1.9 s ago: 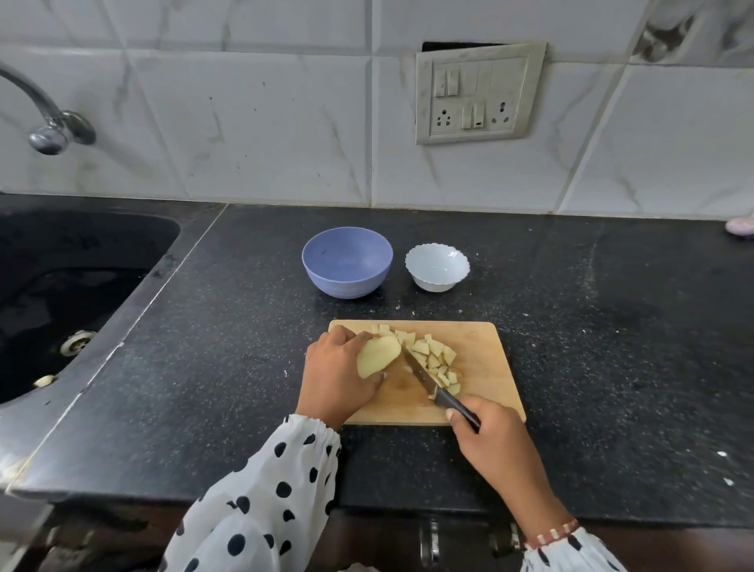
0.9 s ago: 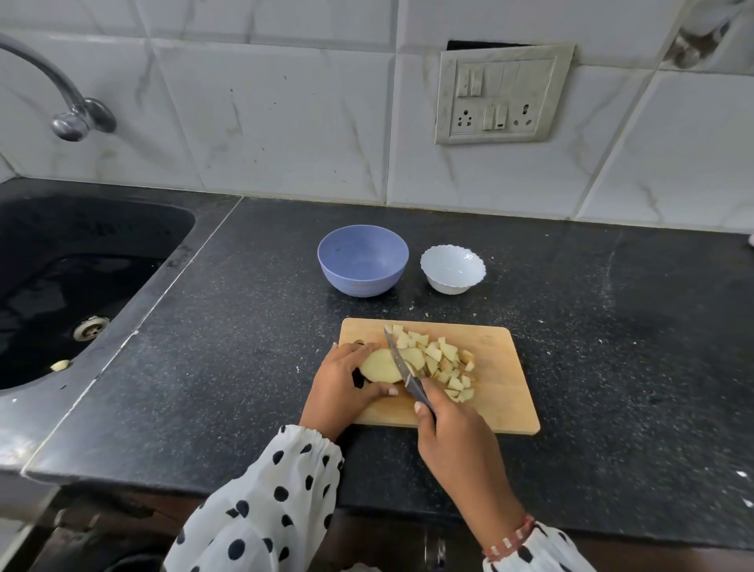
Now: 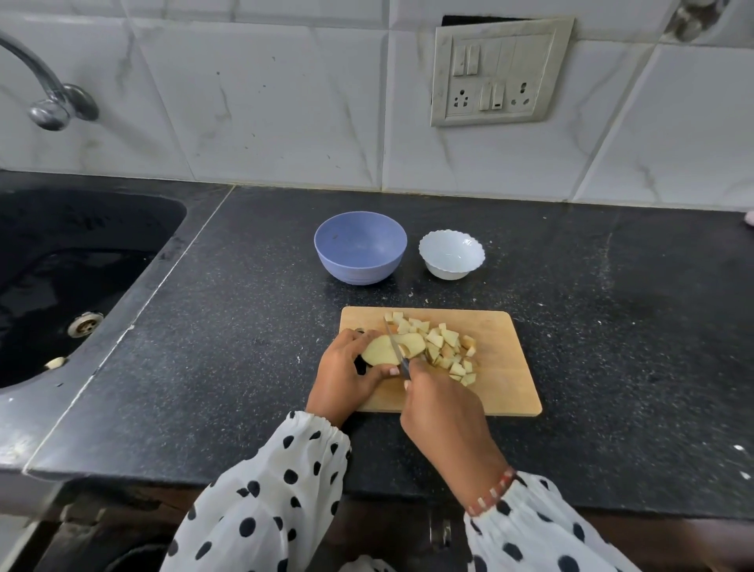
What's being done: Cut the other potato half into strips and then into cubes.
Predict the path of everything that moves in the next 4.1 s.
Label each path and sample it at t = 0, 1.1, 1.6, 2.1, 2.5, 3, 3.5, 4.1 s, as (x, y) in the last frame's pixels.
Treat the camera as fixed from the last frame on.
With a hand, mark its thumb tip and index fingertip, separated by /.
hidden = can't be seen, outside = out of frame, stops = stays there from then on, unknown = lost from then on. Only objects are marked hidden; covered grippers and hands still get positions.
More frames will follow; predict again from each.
black-handled knife: (404, 366) (416, 392) (417, 374) (410, 377) (404, 369) (398, 363) (399, 375) (408, 380)
potato half: (392, 348) (376, 355) (377, 368) (381, 358) (383, 356) (384, 348) (385, 351) (376, 351)
left hand: (399, 369)/(380, 330) (397, 369)/(383, 329) (402, 375)/(378, 334) (397, 376)/(370, 343) (392, 373)/(373, 338) (389, 361)/(371, 334) (389, 362)/(371, 336) (381, 365)/(374, 332)
right hand: (405, 374)/(408, 340) (424, 396)/(424, 370) (423, 384)/(418, 361) (416, 386)/(418, 357) (410, 379)/(413, 347) (405, 373)/(407, 338) (401, 387)/(407, 348) (416, 386)/(415, 351)

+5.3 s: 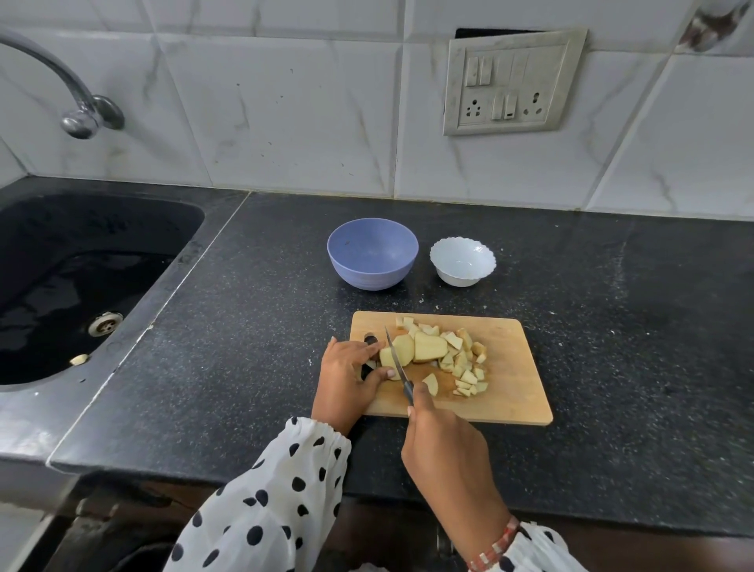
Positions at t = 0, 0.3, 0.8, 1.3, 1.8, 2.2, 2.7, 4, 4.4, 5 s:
black-handled knife: (405, 381) (402, 379) (408, 402) (401, 383) (414, 402) (429, 390) (423, 390) (396, 388) (395, 399) (404, 411)
potato half: (390, 356) (389, 359) (388, 360) (387, 358) (380, 357) (380, 357) (381, 369) stops
right hand: (409, 399)/(417, 356) (409, 401)/(415, 358) (415, 421)/(417, 375) (406, 400)/(405, 365) (422, 404)/(421, 377) (436, 403)/(436, 371) (430, 399)/(430, 373) (401, 395)/(405, 365) (399, 414)/(405, 378) (411, 420)/(410, 389)

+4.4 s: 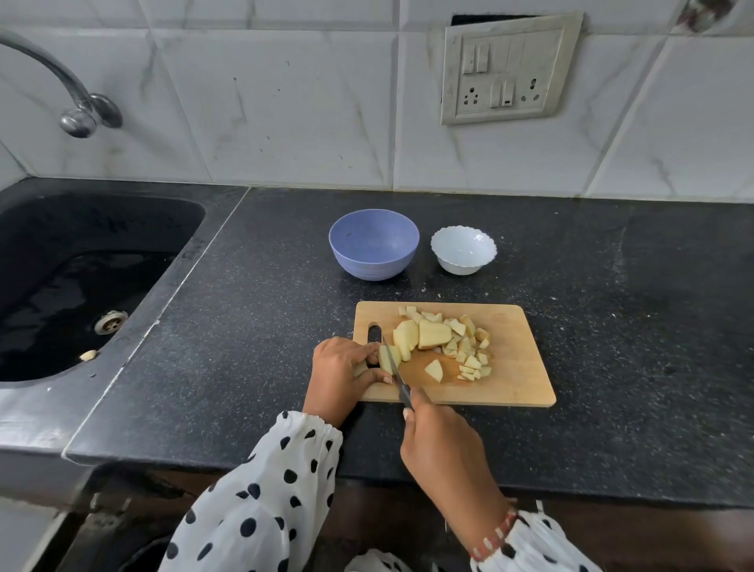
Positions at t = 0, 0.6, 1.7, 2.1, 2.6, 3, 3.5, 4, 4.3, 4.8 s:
black-handled knife: (401, 384) (409, 395) (415, 393) (413, 393) (412, 399) (417, 398) (408, 406) (415, 402) (417, 398) (429, 397)
left hand: (394, 369)/(380, 347) (393, 368)/(378, 343) (387, 369)/(383, 362) stops
right hand: (405, 398)/(410, 364) (417, 403)/(415, 374) (422, 397)/(423, 362) (418, 406)/(421, 367) (417, 409)/(421, 369) (425, 409)/(428, 368) (413, 419)/(419, 374) (429, 477)/(430, 425) (444, 484)/(435, 423) (437, 410)/(429, 364)

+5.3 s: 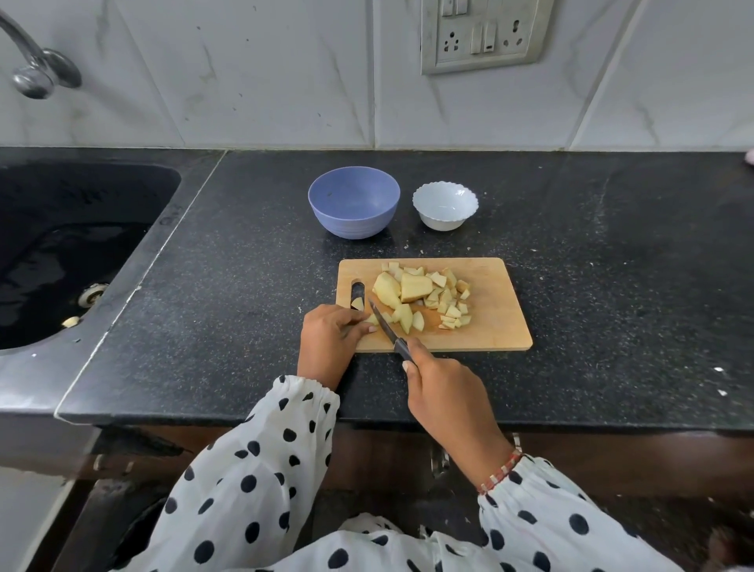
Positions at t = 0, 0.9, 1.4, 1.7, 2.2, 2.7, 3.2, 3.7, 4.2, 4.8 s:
black-handled knife: (398, 342) (401, 345) (392, 349) (390, 351) (402, 348) (435, 322) (451, 319) (437, 326) (420, 348) (411, 343)
small potato strip: hidden hidden hidden hidden hidden hidden hidden (372, 304) (367, 325) (379, 318)
left hand: (372, 331)/(364, 320) (372, 329)/(367, 319) (372, 332)/(362, 319) (365, 324)/(361, 316) (369, 325)/(367, 319) (381, 322)/(379, 318) (405, 323)/(412, 311) (365, 304)/(368, 295) (362, 321)/(365, 313) (372, 325)/(374, 315)
right hand: (404, 348)/(405, 309) (410, 351)/(409, 315) (399, 357)/(401, 322) (398, 364)/(400, 328) (414, 355)/(407, 318) (442, 335)/(437, 314) (459, 333)/(458, 310) (444, 338)/(440, 314) (431, 356)/(430, 326) (420, 351)/(420, 319)

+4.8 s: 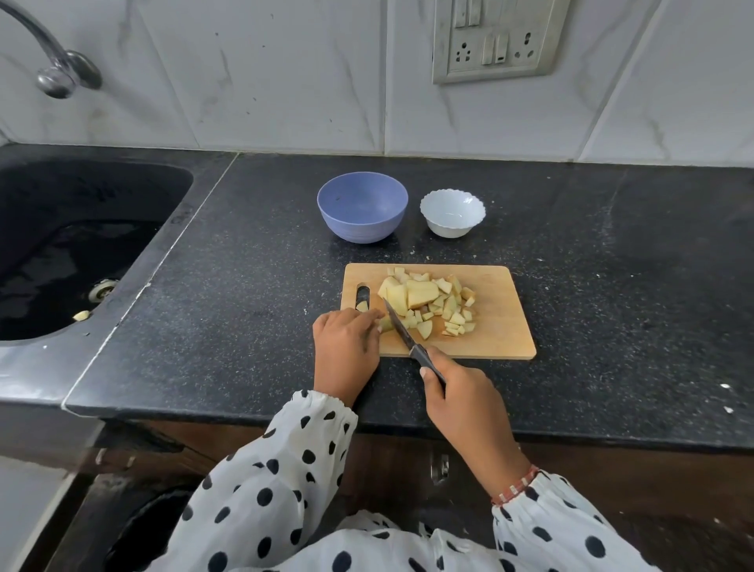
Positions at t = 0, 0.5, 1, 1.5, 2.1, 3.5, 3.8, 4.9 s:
black-handled knife: (415, 348) (413, 355) (416, 354) (409, 350) (405, 355) (402, 354) (411, 357) (402, 361)
right hand: (423, 356)/(424, 325) (420, 363)/(420, 327) (430, 399)/(428, 358) (415, 353)/(419, 320) (412, 367)/(415, 330) (409, 360)/(410, 326) (432, 421)/(427, 377) (407, 370)/(410, 333)

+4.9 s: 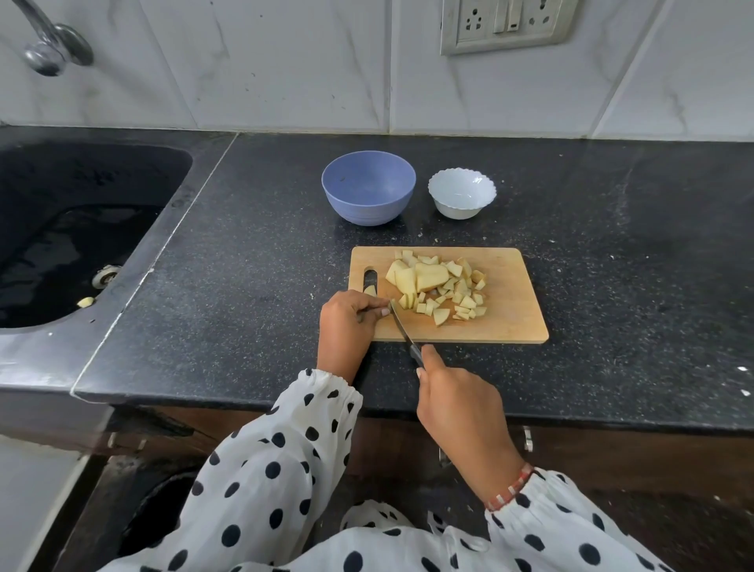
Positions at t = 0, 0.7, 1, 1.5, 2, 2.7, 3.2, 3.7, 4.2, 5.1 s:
black-handled knife: (412, 346) (412, 335) (408, 335) (423, 336) (425, 338) (434, 336) (453, 309) (452, 307) (427, 336) (422, 331)
potato slice: hidden hidden hidden (406, 280) (406, 280) (406, 280) (406, 275) (401, 273) (373, 299) (387, 316)
left hand: (384, 307)/(385, 299) (382, 305)/(381, 286) (384, 305)/(381, 285) (385, 307)/(382, 292) (397, 310)/(392, 306) (392, 312)/(394, 305) (402, 286)/(410, 261) (399, 268)/(408, 258) (366, 290)/(362, 282) (386, 321)/(388, 297)
right hand: (418, 355)/(420, 317) (418, 344)/(422, 310) (412, 350)/(417, 320) (438, 372)/(438, 335) (433, 348)/(430, 310) (441, 358)/(441, 328) (459, 325)/(460, 302) (461, 321)/(466, 297) (437, 346)/(437, 322) (430, 338)/(428, 320)

